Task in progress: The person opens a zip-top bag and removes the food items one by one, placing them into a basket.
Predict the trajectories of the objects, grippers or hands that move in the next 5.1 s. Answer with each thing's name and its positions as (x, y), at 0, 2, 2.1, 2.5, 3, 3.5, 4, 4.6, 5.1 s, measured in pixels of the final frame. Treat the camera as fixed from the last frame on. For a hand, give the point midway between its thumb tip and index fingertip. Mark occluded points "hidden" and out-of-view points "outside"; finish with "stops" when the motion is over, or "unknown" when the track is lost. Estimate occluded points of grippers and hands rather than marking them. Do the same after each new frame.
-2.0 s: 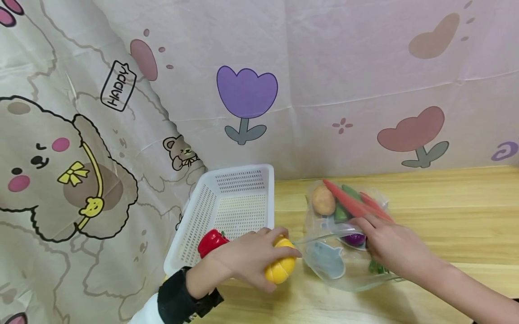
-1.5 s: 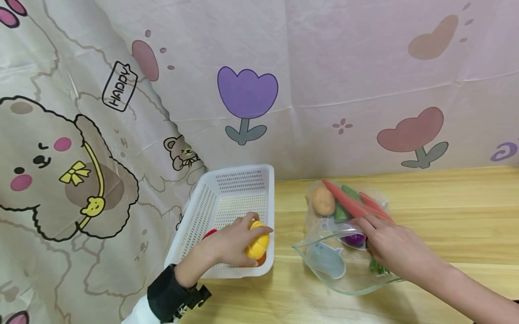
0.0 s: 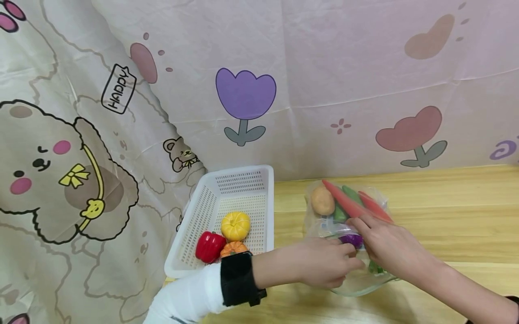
orange carrot with green top: (375, 265) hidden (356, 243) (356, 248) (352, 248) (345, 250) (353, 258) (354, 256) (357, 269)
right hand: (365, 235) (360, 236) (359, 237) (360, 238) (360, 238) (359, 238) (357, 240) (354, 243) (355, 239)

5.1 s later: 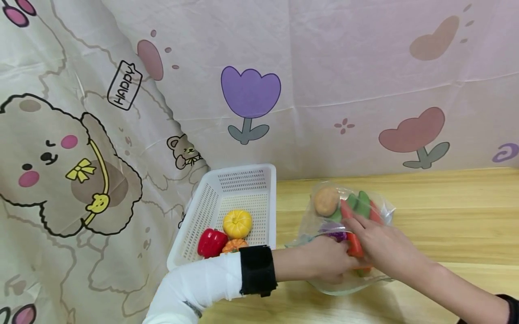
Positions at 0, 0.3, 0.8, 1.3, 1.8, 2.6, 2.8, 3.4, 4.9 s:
orange carrot with green top: (359, 267) (342, 257) (322, 236) (261, 214) (238, 229) stops
purple onion: (333, 233) (333, 233) (333, 233) (333, 233) (333, 233) (333, 233) (333, 233) (340, 237) (271, 241)
left hand: (359, 274) (347, 272) (323, 255) (263, 224) (259, 225) (347, 266) (353, 260) (350, 254) (281, 254)
right hand: (357, 239) (363, 231) (369, 226) (369, 227) (368, 228) (362, 231) (362, 234) (365, 234) (366, 226)

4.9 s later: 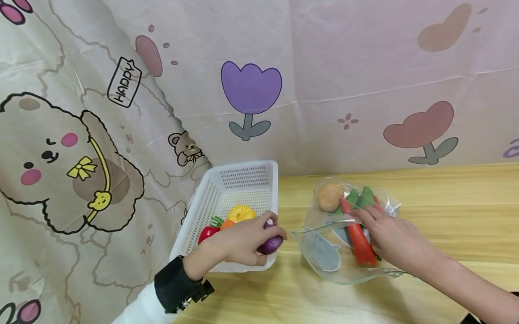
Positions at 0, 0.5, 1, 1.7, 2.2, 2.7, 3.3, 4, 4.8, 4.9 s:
purple onion: (270, 240) (260, 236) stops
long red chili pepper: (357, 234) (357, 234) (357, 234) (357, 234) (360, 237) (353, 232) (345, 225) (330, 235) (306, 252) (298, 247)
left hand: (281, 253) (268, 243) (292, 245) (366, 269) (366, 256) (375, 260) (366, 262) (342, 269) (310, 257) (303, 251)
right hand: (369, 225) (369, 225) (369, 227) (366, 232) (368, 232) (368, 236) (367, 232) (370, 232) stops

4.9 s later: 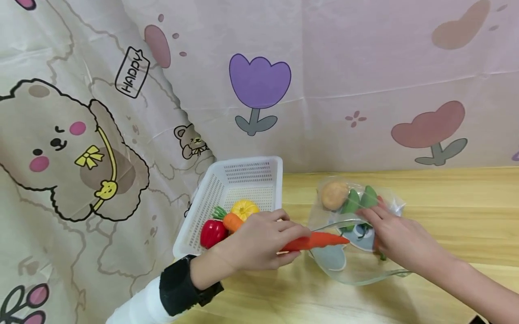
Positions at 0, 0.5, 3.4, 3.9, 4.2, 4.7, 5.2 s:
long red chili pepper: (305, 242) (267, 224) (236, 241) stops
long red chili pepper: (382, 203) (382, 203) hidden hidden hidden (367, 243) (334, 255)
left hand: (309, 247) (263, 229) unknown
right hand: (377, 227) (377, 228) (363, 225) (364, 224) (371, 224) (369, 224) (372, 220)

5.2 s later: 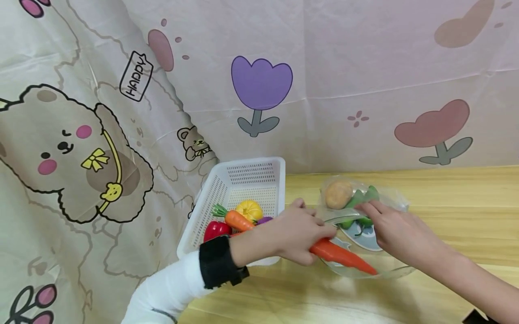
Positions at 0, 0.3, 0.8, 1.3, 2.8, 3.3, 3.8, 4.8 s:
long red chili pepper: (337, 255) (293, 227) (254, 208) (270, 202) stops
potato: (339, 194) (339, 194) (339, 194) (339, 194) (339, 194) (339, 194) (339, 194) (361, 195)
left hand: (326, 251) (278, 229) (245, 221) (294, 223) unknown
right hand: (375, 219) (376, 218) (375, 219) (373, 222) (357, 227) (348, 254) (358, 242) (351, 256)

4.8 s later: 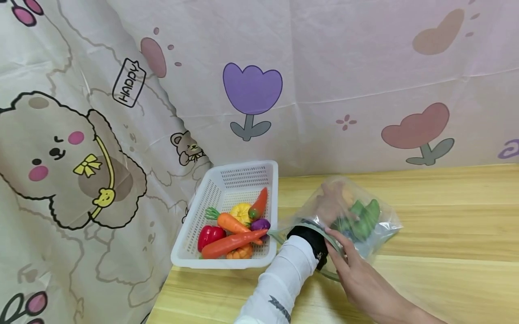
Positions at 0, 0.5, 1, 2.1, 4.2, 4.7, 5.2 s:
potato: (344, 196) (343, 201) (348, 217) (251, 211) (248, 214) stops
left hand: (358, 202) (354, 205) (352, 222) (256, 209) unknown
right hand: (339, 256) (346, 250) (358, 230) (349, 229) (332, 243) (338, 236) (355, 226)

